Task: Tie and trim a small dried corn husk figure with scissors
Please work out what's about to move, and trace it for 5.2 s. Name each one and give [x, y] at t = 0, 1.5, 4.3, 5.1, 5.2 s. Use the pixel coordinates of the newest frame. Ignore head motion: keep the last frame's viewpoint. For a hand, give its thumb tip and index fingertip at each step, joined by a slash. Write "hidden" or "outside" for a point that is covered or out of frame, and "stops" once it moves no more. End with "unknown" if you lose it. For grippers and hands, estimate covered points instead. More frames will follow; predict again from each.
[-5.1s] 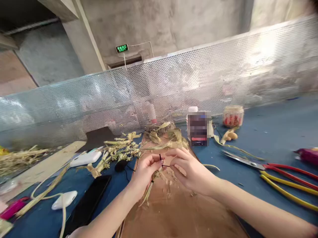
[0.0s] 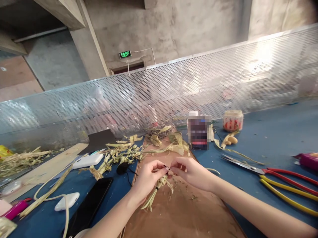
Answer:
small dried corn husk figure with black ties: [161, 182] [162, 181] [157, 176] [162, 176] [163, 175]
right hand: [173, 169]/[172, 174] [171, 171]/[170, 178] [169, 171]/[168, 172] [171, 162]/[170, 166] [172, 161]/[171, 165]

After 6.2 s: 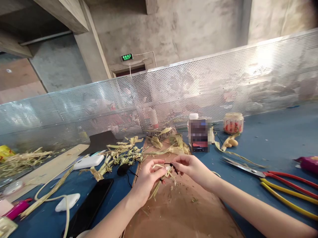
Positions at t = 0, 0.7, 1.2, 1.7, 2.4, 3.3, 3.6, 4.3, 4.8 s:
small dried corn husk figure with black ties: [165, 176] [166, 175] [166, 175] [167, 179] [163, 176] [169, 176] [172, 179] [165, 179] [167, 186]
left hand: [167, 168]/[165, 163] [169, 170]/[169, 163] [167, 167]/[170, 168] [164, 168]/[164, 173] [163, 164]/[162, 169] [164, 164]/[165, 168] [171, 172]/[170, 177] [165, 167]/[166, 165] [168, 170]/[171, 169]
right hand: [173, 163]/[173, 168] [173, 165]/[173, 169] [172, 165]/[172, 170] [171, 168]/[168, 171] [174, 167]/[171, 174] [175, 164]/[170, 163] [175, 168]/[174, 169] [172, 169]/[167, 165] [170, 173]/[165, 177]

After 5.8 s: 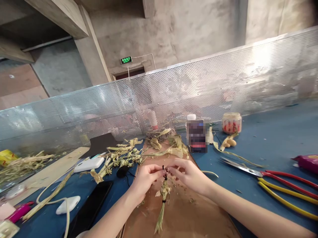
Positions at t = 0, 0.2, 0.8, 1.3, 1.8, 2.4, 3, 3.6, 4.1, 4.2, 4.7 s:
small dried corn husk figure with black ties: [165, 190] [165, 190] [164, 190] [165, 190] [168, 190] [166, 189] [170, 189] stops
left hand: [166, 172]/[167, 172] [166, 171]/[167, 170] [166, 172]/[167, 171] [167, 173]/[167, 172] [167, 174]/[169, 171] [167, 174]/[168, 172] [164, 171]/[167, 172] [166, 173]/[167, 174] [165, 174]/[166, 175] [166, 174]/[166, 175] [168, 178]/[164, 179]
right hand: [170, 169]/[166, 172] [168, 172]/[166, 172] [169, 177]/[165, 178] [169, 176]/[169, 178] [172, 176]/[169, 174] [172, 176]/[173, 181] [172, 175]/[170, 177] [170, 174]/[170, 174] [169, 172]/[171, 176] stops

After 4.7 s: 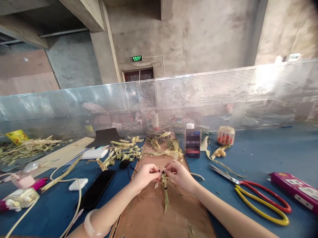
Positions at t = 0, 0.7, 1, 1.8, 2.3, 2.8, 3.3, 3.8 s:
left hand: [163, 174]/[160, 175] [161, 171]/[159, 173] [162, 171]/[159, 174] [160, 169]/[157, 172] [159, 170]/[156, 173] [158, 168]/[157, 172] [162, 170]/[159, 173] [163, 169]/[161, 174]
right hand: [165, 171]/[166, 175] [167, 168]/[168, 169] [164, 170]/[163, 164] [163, 170]/[165, 171] [164, 170]/[165, 173] [166, 167]/[166, 169] [169, 167]/[168, 167] [165, 166]/[171, 176]

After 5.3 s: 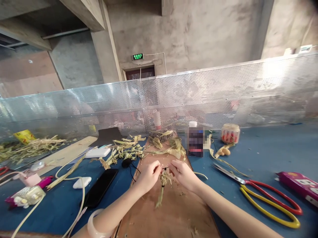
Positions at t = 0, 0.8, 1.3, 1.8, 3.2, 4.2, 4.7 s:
small dried corn husk figure with black ties: [164, 179] [165, 177] [167, 178] [172, 181] [168, 184] [167, 185] [171, 184]
left hand: [162, 165]/[160, 174] [166, 163]/[170, 165] [169, 165]/[168, 171] [169, 169]/[169, 172] [166, 171]/[169, 172] [168, 171]/[168, 176] [168, 172]/[171, 174]
right hand: [170, 165]/[172, 174] [169, 167]/[167, 169] [171, 166]/[169, 169] [174, 165]/[169, 165] [170, 169]/[167, 171] [170, 161]/[172, 176] [168, 168]/[169, 174]

